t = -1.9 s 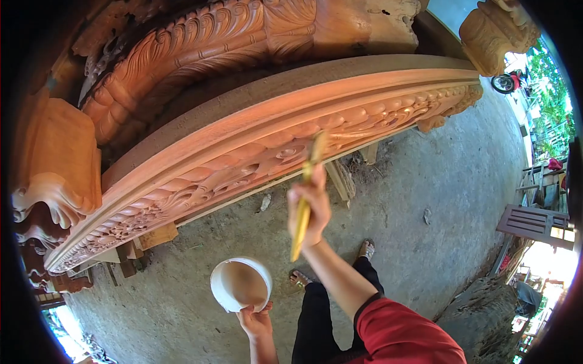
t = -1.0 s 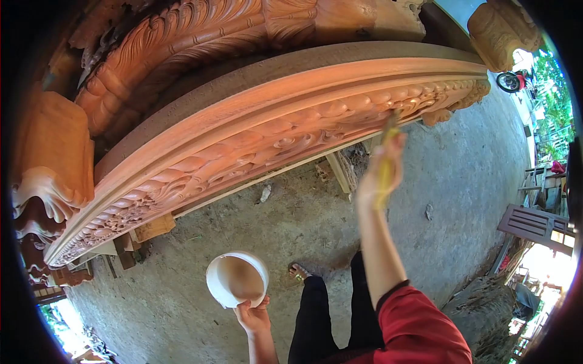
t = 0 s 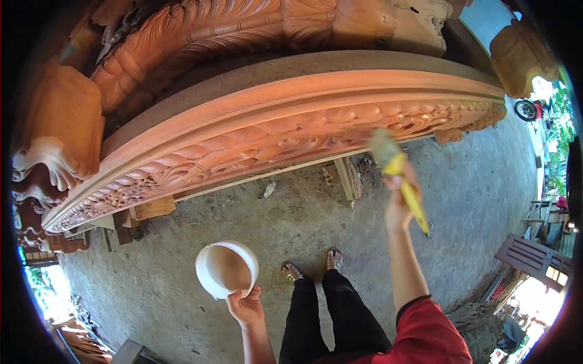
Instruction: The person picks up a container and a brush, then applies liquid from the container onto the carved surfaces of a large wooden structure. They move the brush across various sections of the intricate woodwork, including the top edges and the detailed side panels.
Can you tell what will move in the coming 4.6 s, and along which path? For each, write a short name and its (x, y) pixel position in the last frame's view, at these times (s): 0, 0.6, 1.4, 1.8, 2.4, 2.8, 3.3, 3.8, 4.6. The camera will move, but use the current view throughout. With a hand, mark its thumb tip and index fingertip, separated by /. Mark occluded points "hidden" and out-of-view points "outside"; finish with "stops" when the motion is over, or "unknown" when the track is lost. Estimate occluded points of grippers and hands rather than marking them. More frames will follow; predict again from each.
white plastic container: (227, 270) (242, 273) (192, 281) (183, 280) (186, 282) (186, 284) (192, 288) (188, 274) (168, 279)
yellow-handled paintbrush: (399, 177) (301, 185) (456, 160) (142, 208) (272, 145) (272, 165) (111, 222) (304, 176) (209, 215)
left hand: (235, 290)/(235, 275) (250, 294)/(247, 278) (191, 300)/(187, 281) (182, 299)/(179, 282) (184, 300)/(185, 285) (187, 304)/(181, 285) (190, 306)/(191, 290) (189, 294)/(182, 277) (171, 298)/(173, 284)
right hand: (394, 178)/(400, 163) (285, 183)/(288, 183) (448, 146)/(454, 135) (140, 201)/(129, 186) (271, 142)/(275, 127) (267, 154)/(259, 136) (108, 225)/(100, 219) (305, 181)/(311, 170) (204, 209)/(203, 205)

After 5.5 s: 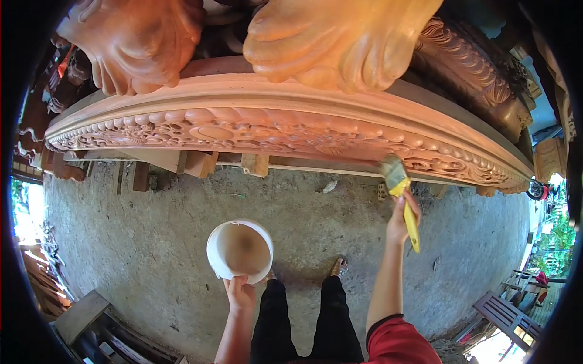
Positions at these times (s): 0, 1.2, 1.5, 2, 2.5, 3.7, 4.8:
white plastic container: (240, 251) outside (260, 357) (262, 289) (129, 276) (121, 274) (126, 253)
yellow-handled paintbrush: (403, 198) outside hidden hidden hidden hidden (462, 90)
left hand: (241, 275)/(241, 258) outside/(235, 352) outside/(232, 342) (253, 358)/(248, 298) (132, 335)/(132, 282) (117, 318)/(125, 279) (121, 304)/(135, 264)
right hand: (401, 198)/(404, 192) outside unknown

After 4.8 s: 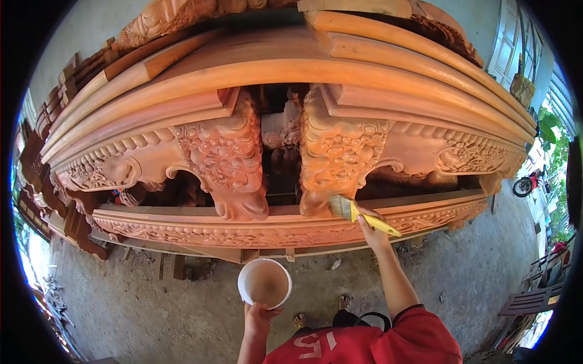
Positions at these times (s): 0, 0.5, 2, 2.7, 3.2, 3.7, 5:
white plastic container: (265, 284) (266, 285) (277, 285) (291, 282) (286, 285) (285, 278) (313, 262)
yellow-handled paintbrush: (363, 216) (333, 234) (356, 244) (442, 133) (371, 152) (438, 139) (423, 162)
left hand: (262, 305)/(264, 291) (264, 304)/(266, 291) (268, 300)/(274, 289) (279, 297)/(278, 282) (275, 301)/(272, 287) (274, 294)/(272, 280) (306, 277)/(302, 267)
right hand: (360, 217)/(360, 210) (336, 237)/(328, 227) (351, 247)/(351, 234) (432, 129)/(431, 113) (368, 142)/(368, 132) (437, 139)/(438, 129) (412, 156)/(416, 146)

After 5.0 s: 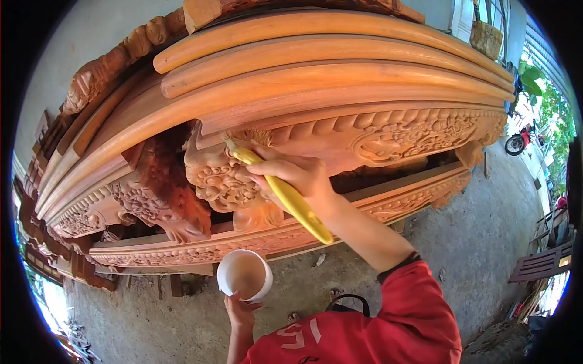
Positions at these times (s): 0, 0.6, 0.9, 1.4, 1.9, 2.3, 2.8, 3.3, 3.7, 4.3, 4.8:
white plastic container: (244, 277) (250, 266) (250, 269) (226, 277) (234, 268) (245, 274) (249, 284) (243, 286) (235, 295) (224, 299) (205, 305)
yellow-handled paintbrush: (273, 184) (434, 169) (388, 175) (293, 208) (407, 196) (310, 253) (287, 254) (269, 218) (278, 242) (283, 201) (258, 229)
left hand: (235, 292)/(238, 282) (237, 283)/(241, 272) (238, 286)/(242, 276) (215, 292)/(220, 282) (223, 285)/(226, 273) (237, 292)/(236, 278) (241, 300)/(239, 287) (236, 304)/(234, 290) (230, 313)/(227, 298) (219, 316)/(218, 302) (199, 320)/(202, 307)
right hand: (256, 181)/(255, 169) (432, 161)/(435, 158) (381, 169)/(385, 162) (280, 210)/(280, 200) (409, 191)/(409, 184) (306, 243)/(309, 240) (275, 250)/(280, 250) (265, 221)/(255, 220) (279, 246)/(272, 242) (279, 202)/(276, 194) (254, 230)/(253, 224)

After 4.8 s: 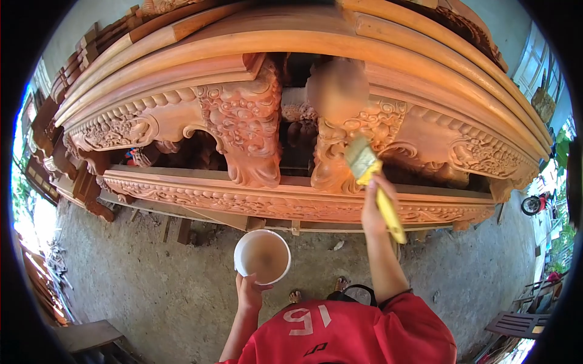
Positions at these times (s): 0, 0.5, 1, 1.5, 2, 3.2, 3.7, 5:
white plastic container: (262, 258) (256, 258) (259, 257) (253, 258) (252, 258) (252, 256) (258, 256) (301, 244)
yellow-handled paintbrush: (375, 185) (356, 189) (363, 194) (381, 183) (349, 193) (361, 192) (370, 196) (495, 168)
left hand: (252, 274)/(254, 259) (242, 272)/(244, 257) (244, 271)/(247, 254) (239, 272)/(243, 257) (238, 273)/(241, 257) (239, 270)/(243, 256) (246, 272)/(248, 257) (298, 265)/(293, 250)
right hand: (371, 185)/(372, 178) (357, 187)/(358, 178) (360, 189)/(360, 181) (382, 182)/(382, 175) (343, 190)/(344, 184) (354, 187)/(353, 182) (363, 195)/(363, 185) (498, 161)/(504, 155)

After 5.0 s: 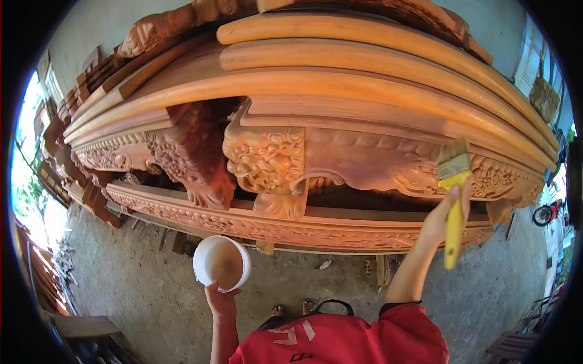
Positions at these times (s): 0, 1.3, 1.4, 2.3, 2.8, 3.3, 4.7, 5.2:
white plastic container: (221, 264) (188, 233) (180, 235) (144, 240) (137, 231) (140, 233) (159, 263) (158, 255)
yellow-handled paintbrush: (454, 197) (349, 154) (270, 156) (109, 157) (170, 151) (181, 219) (193, 198) (196, 203)
left hand: (212, 281)/(216, 268) (175, 246)/(184, 237) (167, 246)/(177, 237) (134, 249)/(141, 242) (129, 240)/(136, 235) (131, 242)/(138, 236) (151, 275)/(157, 266) (149, 266)/(156, 258)
right hand: (457, 188)/(471, 177) (349, 140)/(365, 126) (272, 139)/(280, 120) (107, 156)/(106, 141) (165, 143)/(171, 134) (185, 221)/(174, 210) (184, 200)/(184, 189) (195, 205)/(188, 202)

